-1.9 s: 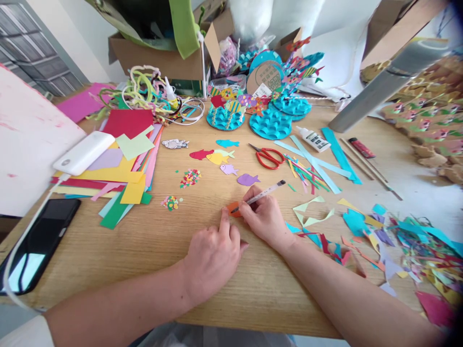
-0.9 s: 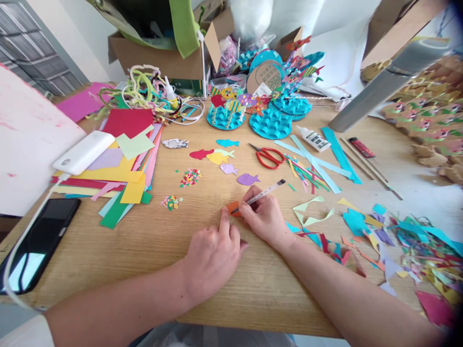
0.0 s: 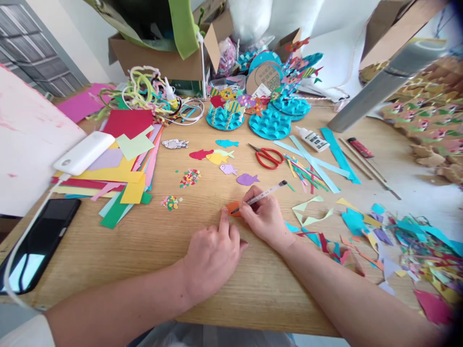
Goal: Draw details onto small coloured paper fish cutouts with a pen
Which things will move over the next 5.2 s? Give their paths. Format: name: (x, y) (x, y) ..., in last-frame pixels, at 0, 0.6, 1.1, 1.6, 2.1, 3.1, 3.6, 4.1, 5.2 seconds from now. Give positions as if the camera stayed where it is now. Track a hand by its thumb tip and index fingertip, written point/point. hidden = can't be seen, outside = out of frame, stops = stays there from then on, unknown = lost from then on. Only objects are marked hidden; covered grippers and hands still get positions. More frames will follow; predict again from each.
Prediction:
left hand: (239, 241)/(228, 236) (256, 263)/(243, 259) (242, 244)/(231, 241) (240, 241)/(230, 237) (239, 241)/(229, 235) (241, 242)/(232, 221) (243, 245)/(232, 220) (243, 246)/(231, 220) (246, 249)/(234, 217)
right hand: (241, 205)/(246, 208) (243, 198)/(246, 200) (242, 197)/(246, 200) stops

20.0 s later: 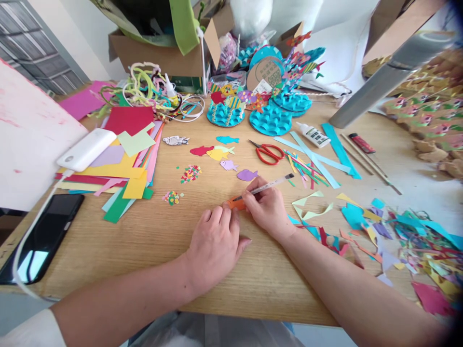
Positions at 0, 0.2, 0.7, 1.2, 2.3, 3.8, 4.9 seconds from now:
clear pen with black tip: (263, 188) (259, 188) (258, 188) (259, 188) (263, 184) (253, 185) (253, 185)
orange paper fish: (237, 204) (237, 205) (237, 205) (236, 205) (233, 198) stops
left hand: (246, 238)/(237, 212) (246, 238)/(236, 212) (246, 239)/(235, 214) (247, 239)/(235, 214) (238, 229)/(230, 205) (233, 232)/(223, 221) (233, 232)/(223, 220)
right hand: (244, 195)/(247, 197) (243, 196)/(246, 198) (242, 197)/(246, 199) (242, 196)/(245, 198) (243, 189)/(246, 192) (234, 190)/(239, 194) (234, 190)/(239, 194)

